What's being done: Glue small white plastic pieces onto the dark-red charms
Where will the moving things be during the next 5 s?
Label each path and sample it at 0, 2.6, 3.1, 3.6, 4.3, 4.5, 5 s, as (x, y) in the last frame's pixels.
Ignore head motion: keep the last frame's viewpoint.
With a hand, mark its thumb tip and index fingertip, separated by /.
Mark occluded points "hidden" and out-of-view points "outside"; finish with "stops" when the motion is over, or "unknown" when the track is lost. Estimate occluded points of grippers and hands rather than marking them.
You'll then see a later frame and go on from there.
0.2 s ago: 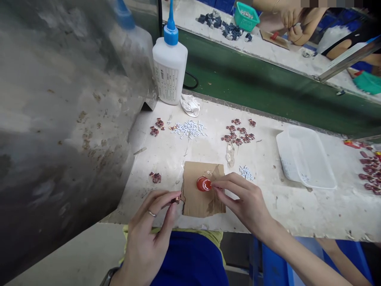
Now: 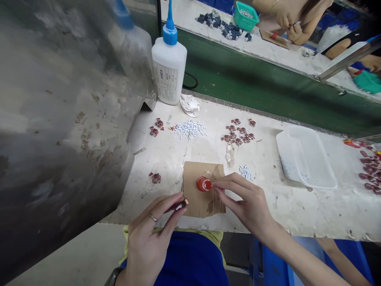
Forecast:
dark-red charm: (180, 205) (243, 121) stops
dark-red charm: hidden hidden hidden hidden (174, 214) (177, 213) (195, 218)
small white plastic piece: hidden hidden hidden (229, 174) (210, 185) (212, 186) (204, 215)
right hand: (218, 188)/(212, 188) (242, 176)/(237, 176) (240, 179)/(238, 174) (234, 177)/(231, 178) (219, 189)/(210, 189) (220, 190)/(214, 191) (209, 217)/(208, 221)

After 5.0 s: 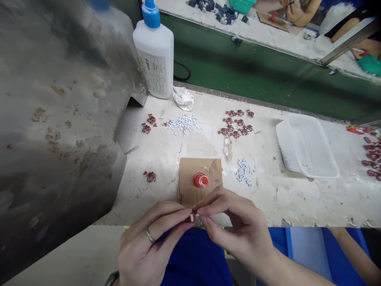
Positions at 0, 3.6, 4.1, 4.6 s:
dark-red charm: (192, 217) (249, 120) stops
dark-red charm: hidden hidden (163, 213) (186, 217)
small white plastic piece: hidden (209, 182) (206, 183) (196, 213)
right hand: (204, 216)/(201, 222) (217, 182)/(213, 185) (216, 184)/(207, 187) (203, 215)/(199, 220)

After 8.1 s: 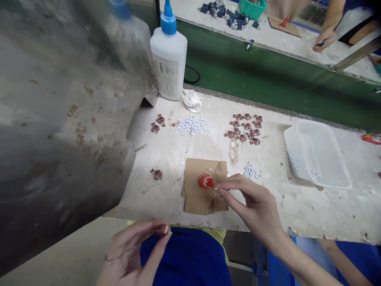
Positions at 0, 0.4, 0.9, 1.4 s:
dark-red charm: (163, 230) (177, 220) (190, 225) (190, 224)
small white plastic piece: (215, 188) (216, 197) (204, 222) (200, 222)
left hand: (161, 235)/(151, 223) (181, 220)/(186, 207) (192, 225)/(188, 221) (190, 228)/(190, 224)
right hand: (222, 190)/(217, 191) (222, 200)/(218, 200) (211, 221)/(206, 223) (207, 223)/(199, 225)

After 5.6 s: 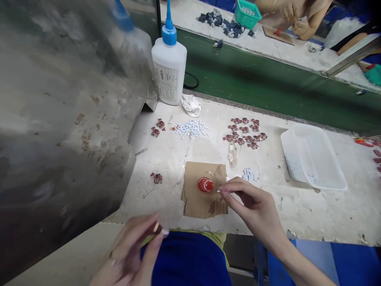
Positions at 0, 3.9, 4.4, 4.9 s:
dark-red charm: (158, 229) (263, 147) stops
right hand: (224, 193)/(220, 194) (243, 179)/(238, 178) (236, 176)/(236, 178) (238, 175)/(234, 175)

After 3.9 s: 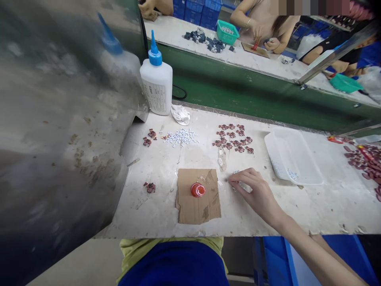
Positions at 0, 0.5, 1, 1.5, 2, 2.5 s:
dark-red charm: hidden hidden hidden (172, 215) (180, 218) (190, 222)
small white plastic piece: hidden (225, 180) (225, 176) (204, 190) (205, 193) (197, 219)
right hand: (233, 182)/(228, 182) (226, 179)/(227, 182) (228, 178)/(225, 179) (211, 192)/(204, 193) (211, 196)/(207, 197) (205, 223)/(198, 225)

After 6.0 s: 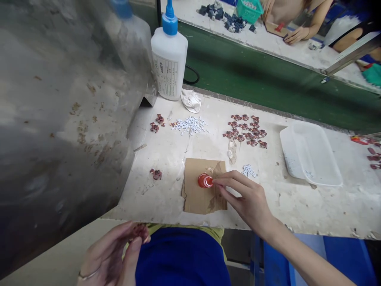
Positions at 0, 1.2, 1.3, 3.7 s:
dark-red charm: (141, 233) (198, 217) (199, 217) (252, 145)
small white plastic piece: (211, 182) (207, 215) (207, 214) hidden
left hand: (133, 238)/(127, 223) (199, 219)/(201, 214) (197, 219)/(201, 213) unknown
right hand: (221, 184)/(212, 184) (215, 217)/(213, 223) (214, 218)/(210, 222) (222, 184)/(217, 185)

